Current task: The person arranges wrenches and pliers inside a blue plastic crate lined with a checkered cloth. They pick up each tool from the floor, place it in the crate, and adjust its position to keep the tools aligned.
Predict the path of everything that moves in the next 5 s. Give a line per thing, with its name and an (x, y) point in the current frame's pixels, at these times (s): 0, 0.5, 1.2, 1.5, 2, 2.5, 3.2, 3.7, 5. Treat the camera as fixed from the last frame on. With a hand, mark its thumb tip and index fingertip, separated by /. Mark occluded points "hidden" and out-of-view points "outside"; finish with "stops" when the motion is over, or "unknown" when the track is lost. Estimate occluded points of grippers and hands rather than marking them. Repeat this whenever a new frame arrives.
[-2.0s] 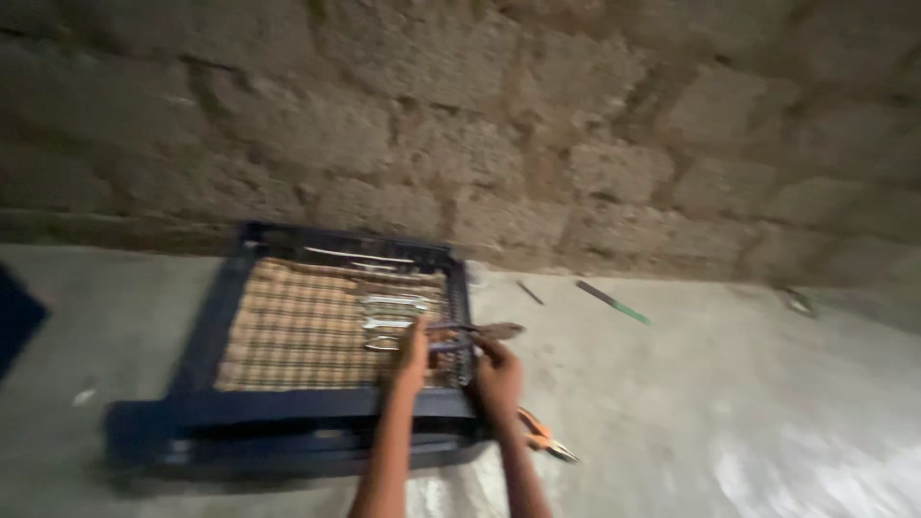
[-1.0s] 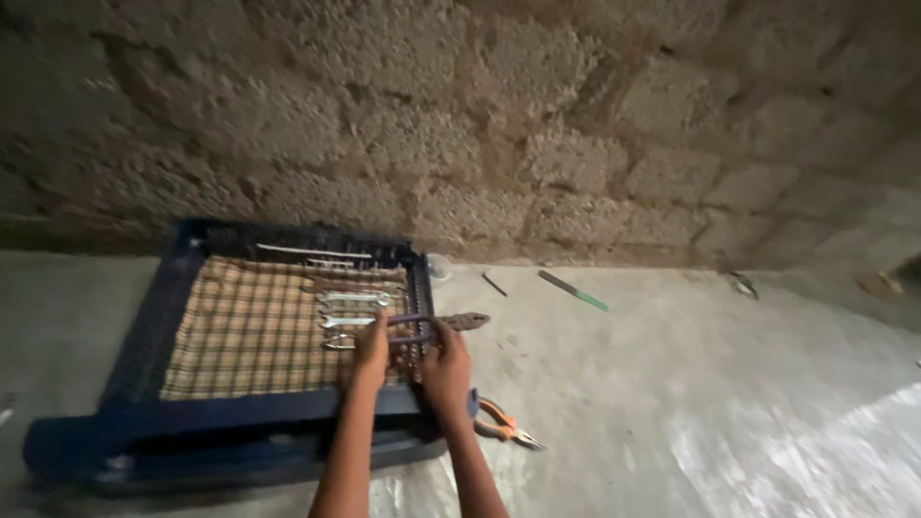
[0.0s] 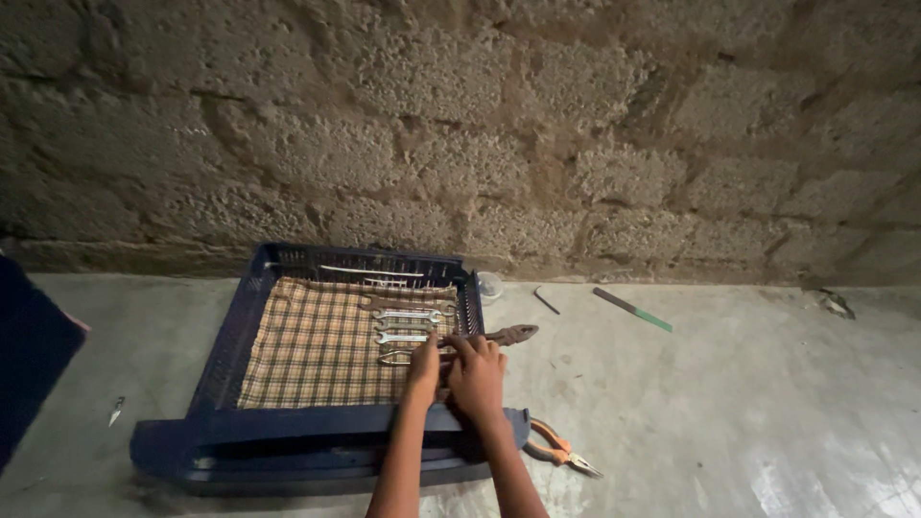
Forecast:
purple-handled combination pliers: (486, 341) (481, 341) (482, 339) (479, 339) (483, 340) (483, 341) (477, 343) (475, 339) (471, 325)
left hand: (432, 334)/(446, 345) (446, 346)/(436, 320) (452, 342)/(430, 318) (427, 334)/(441, 335) (422, 328)/(444, 336) (432, 330)/(444, 333) (433, 325)/(442, 342) stops
right hand: (458, 360)/(451, 337) (456, 356)/(446, 336) (457, 346)/(452, 337) (473, 340)/(477, 329) (444, 358)/(439, 336) (479, 347)/(477, 336) (480, 344)/(475, 337) (512, 345)/(512, 334) (464, 357)/(462, 330)

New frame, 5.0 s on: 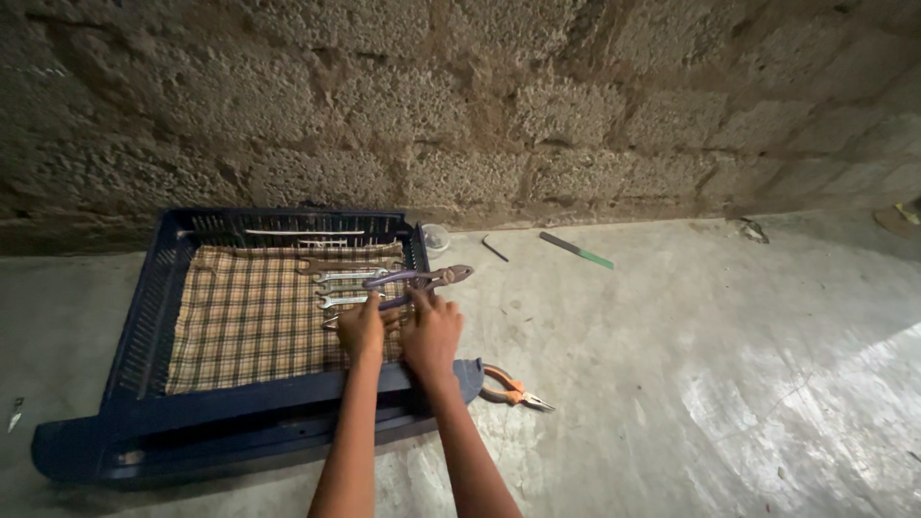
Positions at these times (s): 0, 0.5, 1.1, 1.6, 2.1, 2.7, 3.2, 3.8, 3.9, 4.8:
right hand: (414, 317)/(410, 290) (425, 311)/(425, 294) (421, 307)/(410, 286) (441, 310)/(437, 282) (469, 297)/(472, 277) (456, 310)/(465, 279) (432, 310)/(423, 281) (425, 313)/(420, 280) (429, 312)/(427, 281) (422, 306)/(414, 296)

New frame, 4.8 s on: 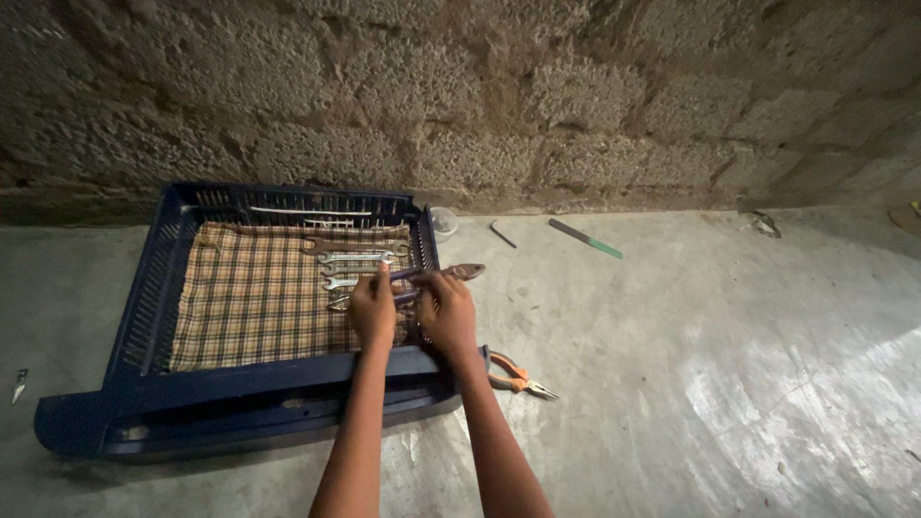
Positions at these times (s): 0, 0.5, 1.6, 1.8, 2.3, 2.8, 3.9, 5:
left hand: (385, 267)/(392, 288) (398, 269)/(403, 299) (397, 270)/(403, 297) (394, 269)/(397, 301) (390, 270)/(401, 299) (423, 275)/(410, 286) (396, 266)/(397, 298) (386, 267)/(397, 294)
right hand: (428, 291)/(421, 281) (479, 285)/(478, 275) (440, 292)/(438, 263) (436, 290)/(428, 270) (453, 287)/(447, 269) (463, 285)/(461, 263) (453, 281)/(443, 274) (457, 279)/(455, 262)

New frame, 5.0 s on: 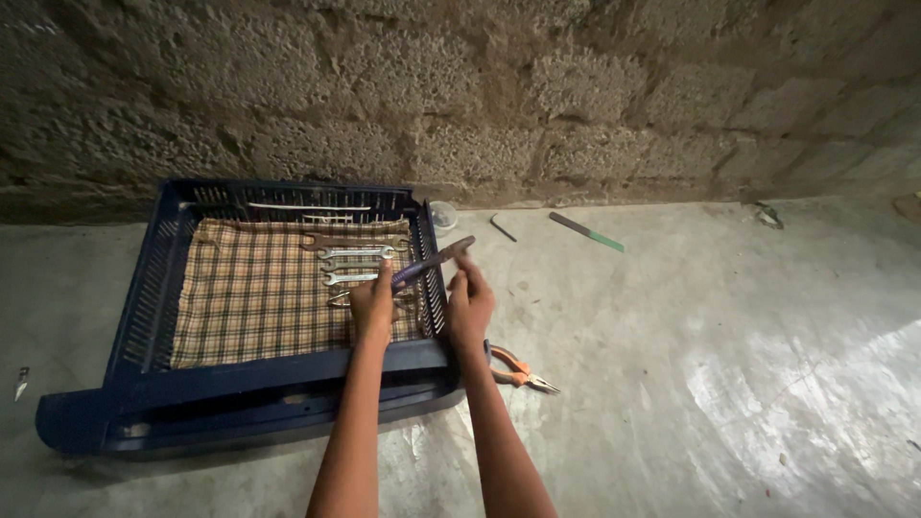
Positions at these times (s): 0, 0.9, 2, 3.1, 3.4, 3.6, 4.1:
small dark strip of sandpaper: hidden hidden (460, 268) (452, 287) hidden hidden hidden
left hand: (387, 262)/(398, 289) (389, 264)/(392, 292) (409, 273)/(409, 279) (425, 291)/(399, 267) (429, 291)/(422, 290) (425, 283)/(422, 302) (433, 274)/(423, 301)
right hand: (458, 274)/(456, 257) (444, 271)/(437, 271) (468, 273)/(459, 261) (458, 287)/(459, 274) (456, 286)/(452, 274) (453, 291)/(449, 276) (474, 273)/(474, 267)

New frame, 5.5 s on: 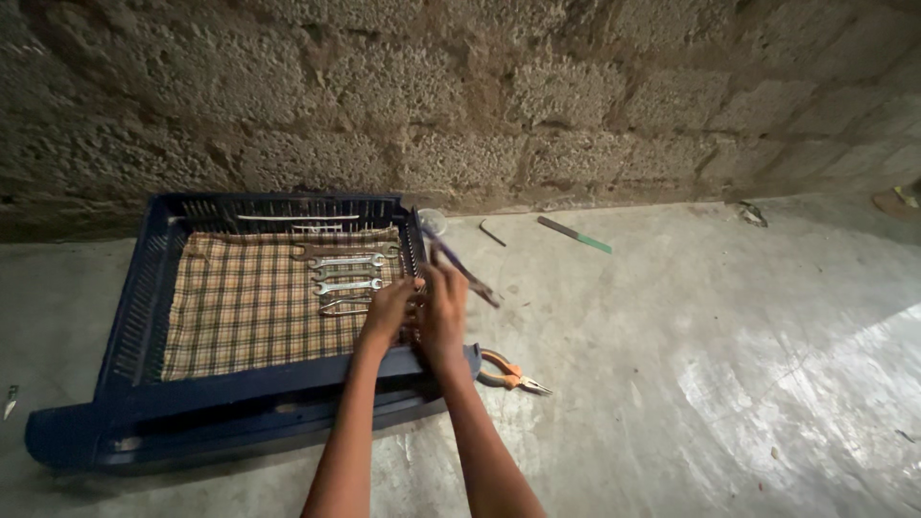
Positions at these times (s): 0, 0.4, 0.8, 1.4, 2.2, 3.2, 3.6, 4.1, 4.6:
purple-handled combination pliers: (460, 269) (437, 281) (445, 283) (456, 279) (433, 288) (423, 282) stops
small dark strip of sandpaper: (435, 256) (401, 265) (389, 272) (414, 279) (446, 258) (458, 284) (449, 283) (478, 281) (475, 288)
left hand: (410, 280)/(422, 285) (386, 269)/(399, 258) (368, 266)/(399, 274) (394, 293)/(406, 290) (374, 276)/(392, 281) (383, 278)/(381, 272) (386, 280)/(383, 273) (382, 279)/(376, 273) (379, 279)/(374, 273)
right hand: (425, 296)/(426, 265) (410, 304)/(394, 276) (394, 309)/(381, 281) (412, 291)/(413, 266) (417, 297)/(438, 257) (460, 288)/(470, 271) (452, 282)/(444, 296) (480, 272)/(475, 299) (483, 278)/(472, 288)

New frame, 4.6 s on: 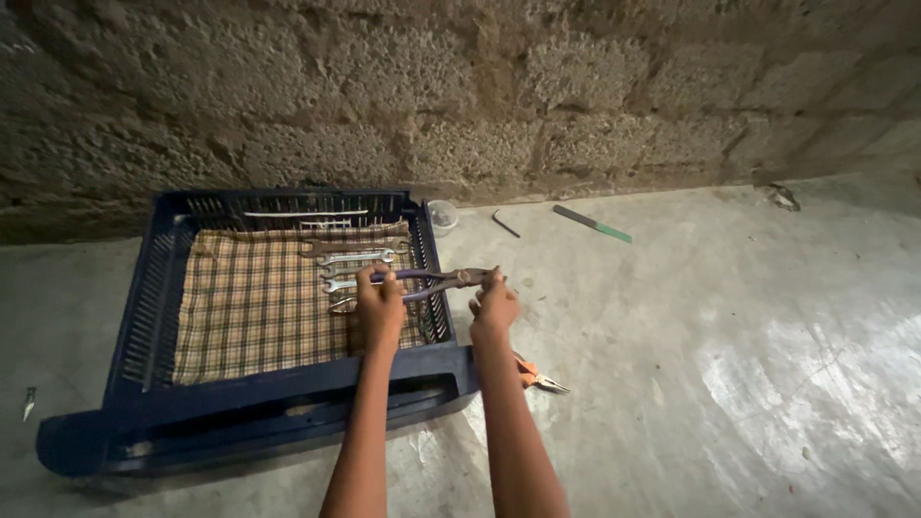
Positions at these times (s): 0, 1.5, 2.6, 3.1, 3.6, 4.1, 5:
purple-handled combination pliers: (435, 281) (437, 282) (445, 281) (446, 282) (447, 283) (441, 285) (448, 295)
left hand: (392, 272)/(387, 267) (382, 266)/(389, 297) (395, 282)/(399, 310) (394, 285)/(397, 311) (398, 273)/(402, 302) stops
right hand: (498, 269)/(488, 279) (494, 257)/(478, 263) (495, 259)/(483, 275) (482, 260)/(470, 274) (497, 256)/(480, 281) (493, 257)/(478, 263) (513, 273)/(498, 280)

